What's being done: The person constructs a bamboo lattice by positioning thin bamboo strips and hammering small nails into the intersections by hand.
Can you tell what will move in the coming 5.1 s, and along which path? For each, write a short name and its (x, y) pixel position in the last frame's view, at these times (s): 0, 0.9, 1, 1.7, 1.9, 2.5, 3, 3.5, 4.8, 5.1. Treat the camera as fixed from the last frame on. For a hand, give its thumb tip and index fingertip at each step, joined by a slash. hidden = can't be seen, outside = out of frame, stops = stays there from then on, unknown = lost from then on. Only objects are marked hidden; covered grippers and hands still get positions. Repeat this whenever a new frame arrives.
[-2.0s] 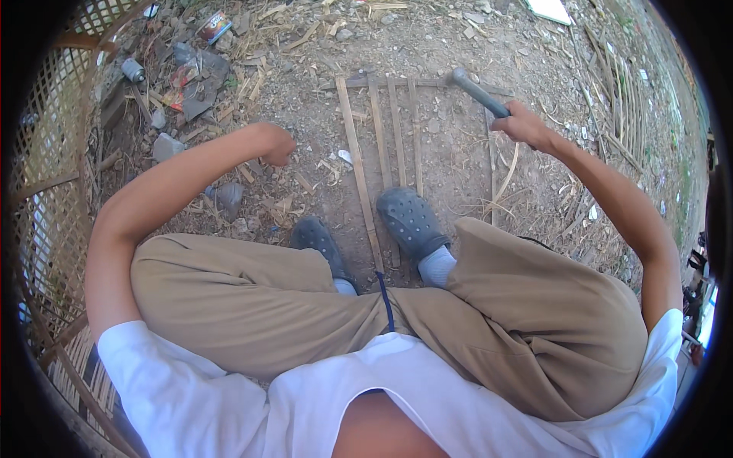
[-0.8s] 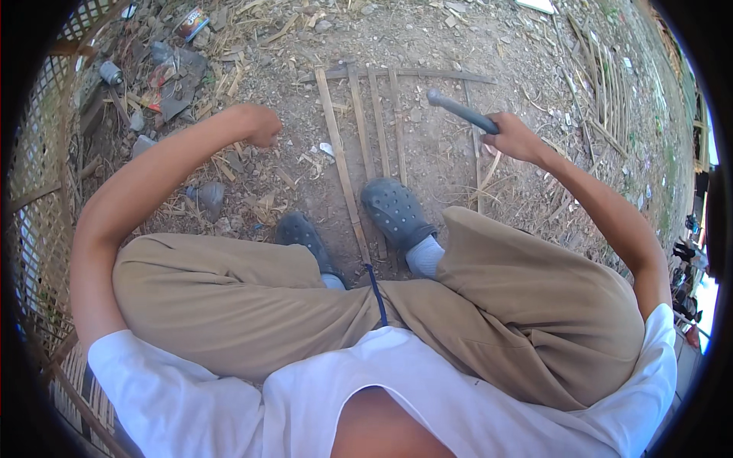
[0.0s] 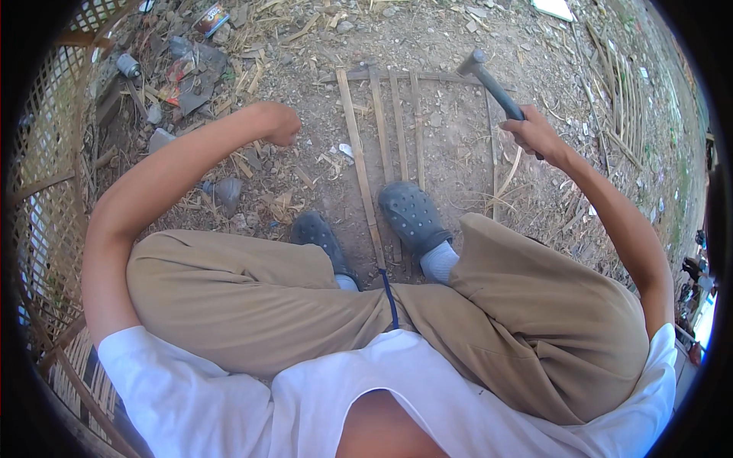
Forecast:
hammer with dark handle: (497, 92) (480, 140) (479, 137) (474, 135) (484, 104) (486, 81) (482, 125) (483, 128) (487, 127) (465, 124)
left hand: (290, 139)/(279, 134) (292, 133)/(286, 128) (295, 134)/(284, 129) (291, 132)/(285, 129) (292, 137)/(282, 130) (296, 133)/(285, 127) (294, 131)/(287, 127) (296, 132)/(287, 127) (317, 121)/(319, 117) (310, 136)/(307, 130)
right hand: (505, 131)/(517, 133) (488, 143)/(499, 153) (484, 152)/(500, 163) (480, 146)/(497, 167) (492, 123)/(504, 146) (496, 100)/(512, 125) (488, 124)/(510, 147) (486, 132)/(509, 156) (487, 124)/(505, 146) (473, 137)/(490, 141)

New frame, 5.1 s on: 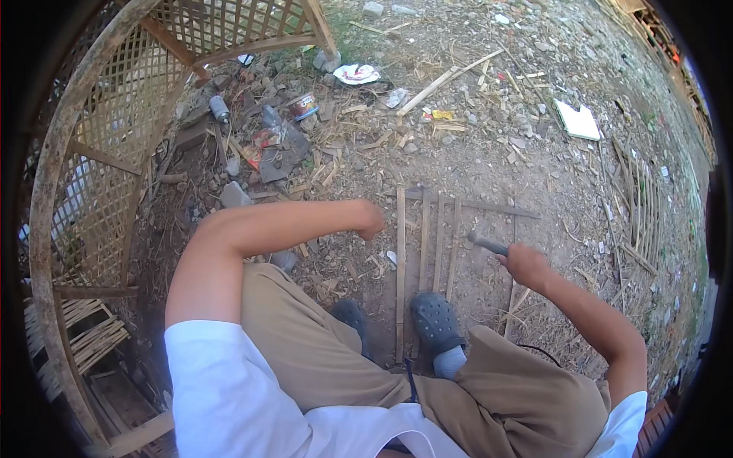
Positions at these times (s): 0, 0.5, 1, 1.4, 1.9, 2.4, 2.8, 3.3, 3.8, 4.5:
hammer with dark handle: (495, 247) (490, 247) (493, 252) (499, 225) (481, 250) (491, 230) (490, 226) stops
right hand: (499, 259)/(514, 263) (508, 255)/(509, 253) (514, 261)/(513, 259) (516, 228)/(516, 227) (500, 253)/(500, 250) (508, 236)/(508, 234) (505, 237)/(505, 231) (500, 241)/(500, 234) (503, 246)/(504, 241) (500, 247)/(498, 241)

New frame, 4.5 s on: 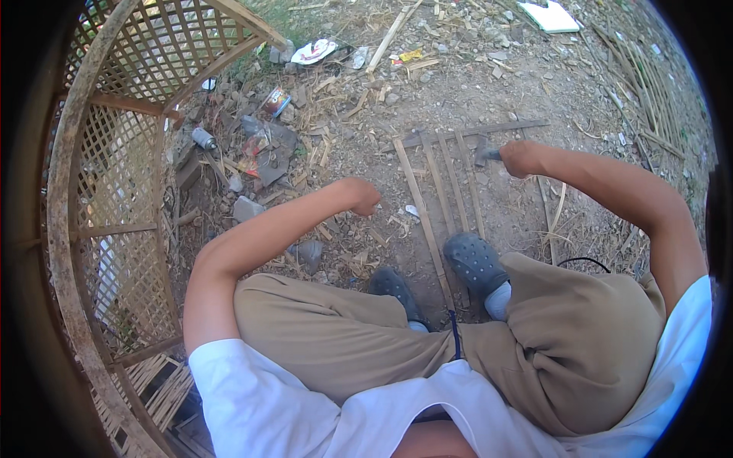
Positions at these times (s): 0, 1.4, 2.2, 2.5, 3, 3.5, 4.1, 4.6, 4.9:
hammer with dark handle: (495, 155) (489, 150) (493, 147) (496, 161) (494, 136) (498, 151) stops
right hand: (516, 168)/(513, 162) (495, 161)/(511, 172) (502, 158)/(515, 164) (503, 168)/(515, 175) (502, 153)/(519, 167) stops

